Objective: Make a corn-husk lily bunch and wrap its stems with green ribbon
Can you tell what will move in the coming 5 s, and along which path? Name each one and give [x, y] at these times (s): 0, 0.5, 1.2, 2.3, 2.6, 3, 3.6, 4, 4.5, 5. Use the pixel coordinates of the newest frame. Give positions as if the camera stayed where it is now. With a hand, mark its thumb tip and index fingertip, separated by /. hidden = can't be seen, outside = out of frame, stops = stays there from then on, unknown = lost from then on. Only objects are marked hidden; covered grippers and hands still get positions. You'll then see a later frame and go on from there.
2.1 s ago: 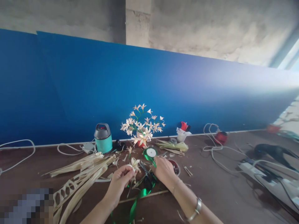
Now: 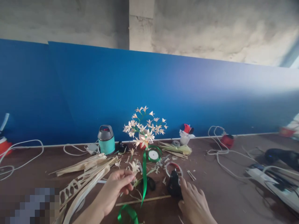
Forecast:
black hot glue gun: [175, 187] [159, 176] [143, 175] [145, 176] [146, 176] [146, 177] [147, 178] [147, 178] stops
right hand: [186, 200]/[179, 179] [161, 181]/[160, 179] [147, 183]/[146, 184] [148, 184]/[146, 184] [149, 184]/[147, 184] [149, 184]/[147, 185] [149, 184]/[147, 184] [150, 184]/[147, 185] stops

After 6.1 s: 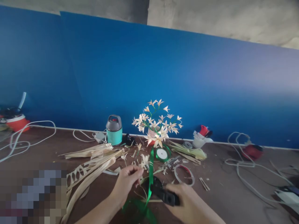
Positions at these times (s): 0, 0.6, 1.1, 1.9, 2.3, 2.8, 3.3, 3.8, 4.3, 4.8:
small corn-husk lily bunch: [144, 162] [136, 154] [140, 156] [143, 160] [144, 162] stops
length of green ribbon: [150, 190] [150, 190] [145, 196] [145, 181] [146, 182] [146, 184] stops
black hot glue gun: [165, 195] [187, 183] [190, 186] stops
left hand: [143, 171]/[142, 175] [136, 162]/[136, 166] [139, 165]/[138, 169] [141, 166]/[141, 171] [144, 171]/[142, 173] [144, 171]/[143, 174] [144, 171]/[143, 175] [146, 172]/[144, 176] [147, 174]/[145, 176] [144, 171]/[143, 177]
right hand: [174, 196]/[170, 193] [198, 192]/[190, 177] [153, 216]/[145, 220] [147, 167]/[146, 170] [146, 167]/[147, 171] [147, 168]/[148, 172] [147, 168]/[148, 172] [146, 169]/[150, 173] [146, 169]/[148, 170] [147, 168]/[147, 170]

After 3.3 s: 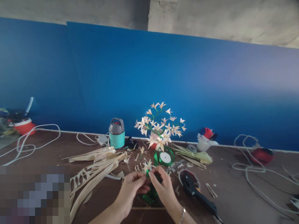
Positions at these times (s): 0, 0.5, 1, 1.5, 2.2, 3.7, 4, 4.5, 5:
left hand: [148, 176]/[147, 180] [150, 177]/[148, 181] [150, 179]/[149, 181] [147, 175]/[146, 182] [145, 182]/[143, 184] [145, 178]/[145, 176] stops
right hand: [150, 173]/[152, 177] [149, 173]/[153, 178] [150, 173]/[151, 175] [150, 173]/[151, 175] [157, 180]/[151, 163] [154, 177]/[152, 178] [155, 179]/[150, 175] stops

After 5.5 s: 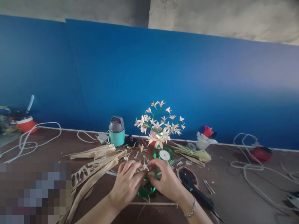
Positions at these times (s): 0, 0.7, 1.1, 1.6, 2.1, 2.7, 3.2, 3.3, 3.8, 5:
length of green ribbon: [147, 189] [146, 188] [146, 188] [147, 185] [147, 185] [146, 187] [145, 184] [145, 184] [145, 185] [150, 179]
left hand: [143, 175]/[147, 172] [144, 175]/[149, 170] [143, 174]/[147, 172] [142, 169]/[144, 170] [146, 169]/[145, 170] [147, 181]/[147, 180] [144, 167]/[146, 166] [143, 167]/[144, 168] [144, 171]/[146, 173] [144, 169]/[142, 173]
right hand: [153, 176]/[149, 170] [153, 176]/[148, 171] [153, 177]/[147, 171] [151, 168]/[150, 158] [152, 173]/[148, 153] [153, 177]/[145, 179] [154, 173]/[151, 170] [153, 172]/[151, 170] [152, 173]/[150, 172] [155, 160]/[150, 156]

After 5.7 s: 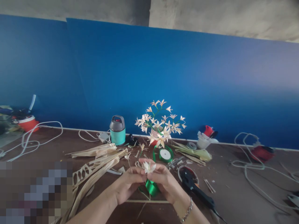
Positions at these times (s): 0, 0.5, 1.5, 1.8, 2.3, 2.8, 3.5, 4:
small corn-husk lily bunch: [148, 169] [150, 167] [146, 164] [145, 162] [147, 167] stops
left hand: [147, 178]/[148, 178] [148, 177]/[147, 178] [145, 171]/[144, 173] [146, 169]/[142, 171] [147, 179]/[144, 178] [149, 179]/[147, 178] [149, 174]/[144, 178] [147, 174]/[144, 178]
right hand: [149, 178]/[148, 174] [150, 174]/[150, 172] [147, 170]/[148, 172] [147, 168]/[147, 168] [149, 173]/[144, 168] [148, 172]/[148, 172] [146, 171]/[150, 174] [145, 171]/[148, 172]

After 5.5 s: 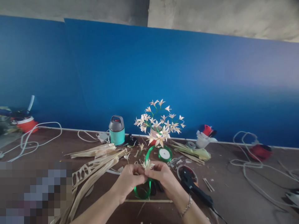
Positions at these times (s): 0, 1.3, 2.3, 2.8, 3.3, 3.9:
length of green ribbon: [148, 186] [149, 188] [149, 188] [148, 189] [149, 188] [154, 188]
left hand: [148, 178]/[145, 180] [149, 182]/[147, 177] [143, 174]/[143, 177] [150, 183]/[146, 182] [147, 178]/[144, 180] [148, 172]/[143, 175]

